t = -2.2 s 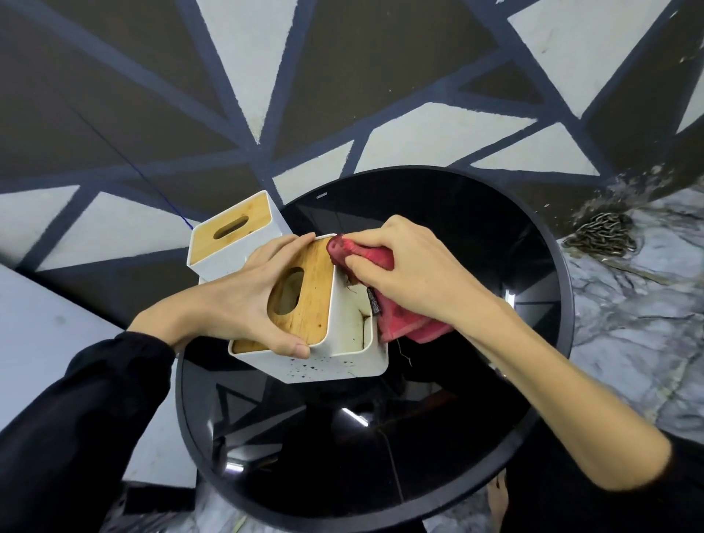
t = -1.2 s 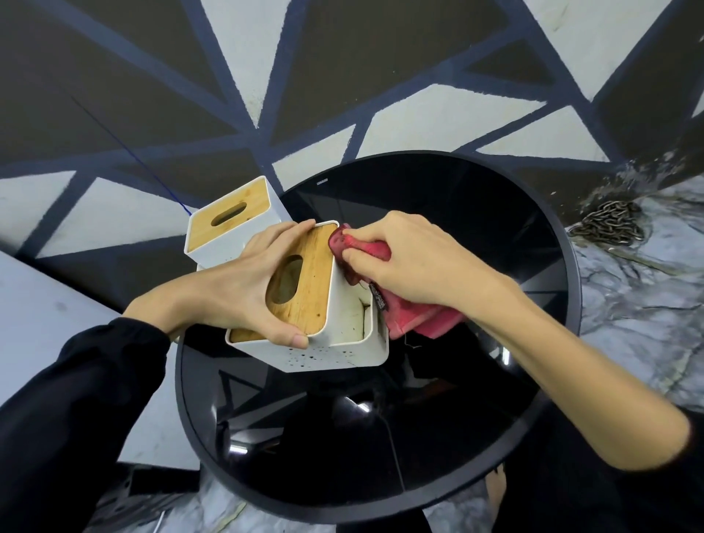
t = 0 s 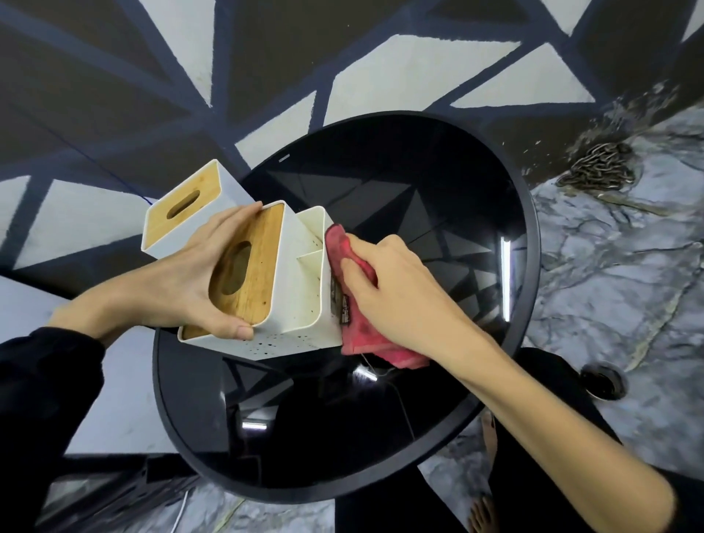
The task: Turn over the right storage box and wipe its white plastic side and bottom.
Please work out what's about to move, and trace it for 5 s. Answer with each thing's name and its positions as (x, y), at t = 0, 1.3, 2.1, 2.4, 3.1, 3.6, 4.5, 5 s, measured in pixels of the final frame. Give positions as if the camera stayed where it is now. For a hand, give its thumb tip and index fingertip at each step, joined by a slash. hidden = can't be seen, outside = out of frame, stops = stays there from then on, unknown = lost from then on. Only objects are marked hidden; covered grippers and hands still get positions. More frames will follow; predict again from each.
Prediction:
white storage box with wooden lid: (267, 284) (268, 285) (263, 285) (262, 287) (261, 294) (255, 289) (259, 285) (251, 286)
red rag: (366, 308) (375, 407) (361, 381) (367, 356) (349, 372) (358, 293) (325, 388) (341, 299)
left hand: (254, 337)/(264, 204) (250, 336)/(263, 206) (249, 337)/(261, 205) (252, 329)/(257, 209) (271, 296)/(228, 220) (238, 270)/(194, 232) (259, 351)/(286, 216) (261, 346)/(285, 220)
right hand: (346, 258)/(338, 257) (329, 344)/(361, 377) (331, 329)/(329, 331) (336, 296)/(334, 314) (332, 308)/(328, 325) (336, 239)/(341, 262) (310, 322)/(312, 338) (339, 247)/(352, 275)

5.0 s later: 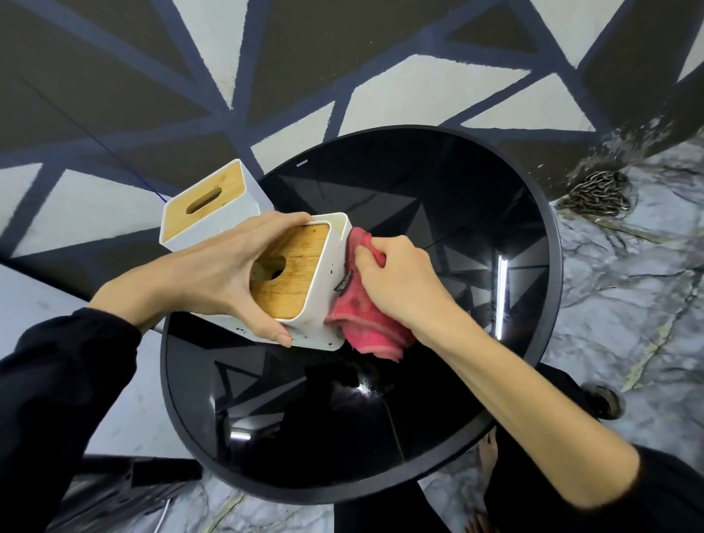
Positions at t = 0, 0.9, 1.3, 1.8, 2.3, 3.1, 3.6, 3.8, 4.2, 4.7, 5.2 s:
red rag: (365, 301) (336, 380) (358, 299) (358, 346) (360, 379) (344, 394) (359, 320) (354, 373) (369, 353) (367, 330) (365, 309)
left hand: (291, 341)/(316, 220) (289, 341)/(316, 216) (293, 340)/(315, 217) (289, 341)/(315, 217) (290, 339)/(314, 216) (294, 339)/(312, 217) (293, 339)/(312, 219) (292, 338)/(310, 217) (327, 294)/(312, 195) (340, 229)/(286, 198) (316, 284)/(303, 207)
right hand: (365, 250)/(378, 278) (328, 316)/(321, 323) (349, 244)/(346, 269) (347, 281)/(364, 313) (342, 308)/(351, 330) (334, 326)/(328, 343) (347, 260)/(345, 286) (337, 314)/(324, 322) (364, 286)/(347, 290) (367, 266)/(345, 273) (358, 249)/(340, 253)

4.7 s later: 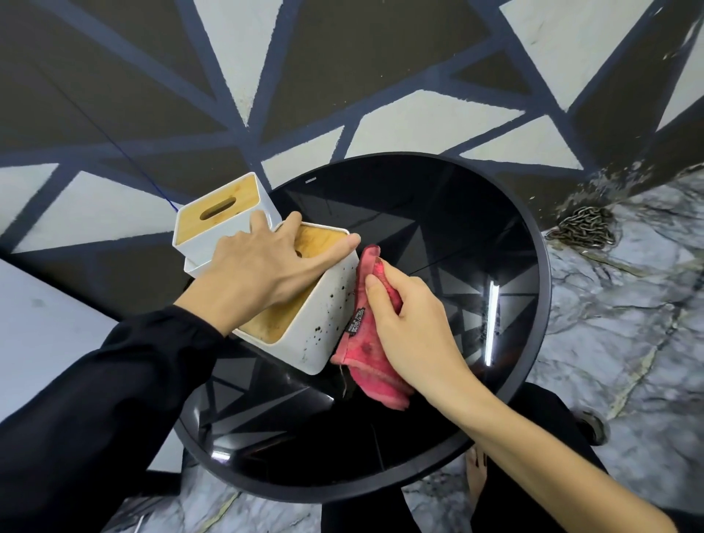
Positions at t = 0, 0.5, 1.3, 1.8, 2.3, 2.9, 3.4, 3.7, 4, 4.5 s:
white storage box with wooden lid: (299, 297) (287, 295) (284, 294) (286, 292) (292, 293) (290, 293) (285, 294) stops
red rag: (372, 335) (370, 317) (356, 354) (363, 307) (355, 428) (342, 404) (350, 337) (358, 306) (345, 375) (352, 353)
left hand: (351, 241)/(300, 211) (329, 289)/(316, 219) (294, 363)/(319, 214) (298, 363)/(324, 215) (303, 360)/(326, 216) (299, 359)/(324, 216) (299, 359)/(321, 215) (300, 357)/(322, 214) (301, 358)/(322, 215) (303, 353)/(318, 212)
right hand: (375, 275)/(353, 281) (367, 260)/(349, 263) (349, 298)/(342, 314) (356, 255)/(354, 280) (342, 351)/(362, 390) (343, 331)/(336, 354) (346, 274)/(339, 297) (353, 255)/(351, 281) (337, 313)/(333, 338) (339, 292)/(334, 314)

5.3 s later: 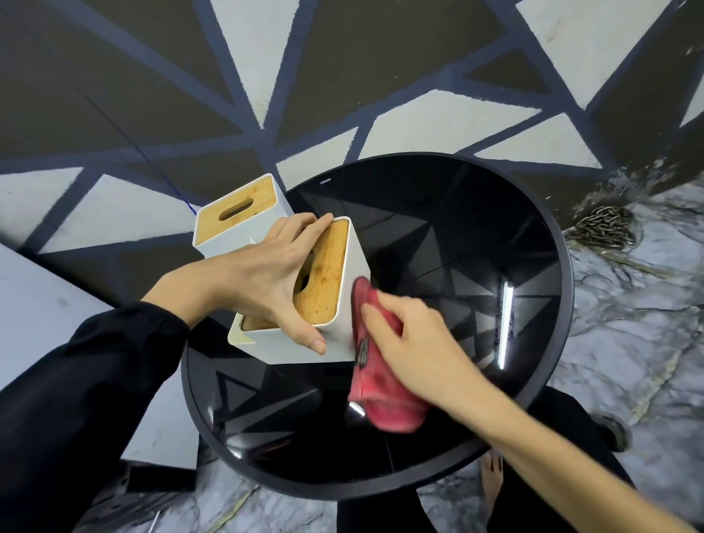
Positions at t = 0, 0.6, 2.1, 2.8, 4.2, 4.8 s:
white storage box with wooden lid: (304, 293) (307, 302) (305, 301) (322, 290) (325, 265) (332, 260)
red rag: (381, 365) (390, 367) (394, 340) (385, 345) (403, 375) (415, 367)
left hand: (328, 349)/(338, 212) (365, 298)/(307, 212) (331, 321)/(310, 205) (377, 244)/(289, 193) (315, 278)/(293, 212) (317, 267)/(287, 209)
right hand: (368, 305)/(371, 332) (389, 298)/(366, 299) (387, 277)/(374, 303) (381, 283)/(367, 299) (398, 309)/(385, 337) (402, 301)/(404, 339)

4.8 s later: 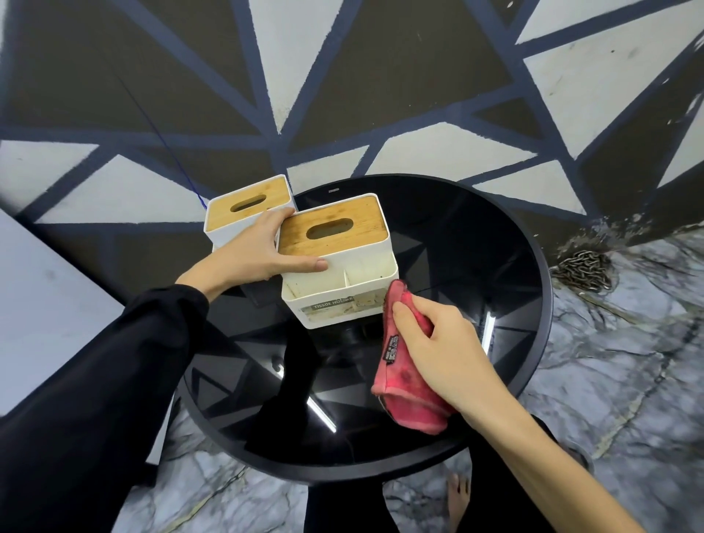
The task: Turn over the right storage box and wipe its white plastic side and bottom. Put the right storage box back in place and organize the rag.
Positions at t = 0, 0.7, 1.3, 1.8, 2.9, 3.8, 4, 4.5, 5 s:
white storage box with wooden lid: (338, 259) (336, 261) (336, 261) (336, 261) (336, 261) (336, 261) (336, 261) (334, 258) (367, 219)
red rag: (405, 365) (361, 356) (378, 368) (379, 373) (369, 378) (375, 382) stops
left hand: (324, 263)/(300, 209) (278, 304)/(276, 298) (332, 334)/(343, 335) (358, 353)/(346, 358) (307, 346)/(303, 345) (313, 338)/(275, 298) (319, 312)/(274, 261) (325, 298)/(291, 233) (357, 254)/(328, 198)
right hand: (400, 302)/(398, 337) (342, 366)/(338, 295) (428, 338)/(435, 331) (402, 348)/(405, 320) (405, 335)/(402, 294) (398, 315)/(413, 259) (378, 299)/(404, 223) (364, 289)/(361, 205) (401, 248)/(388, 178)

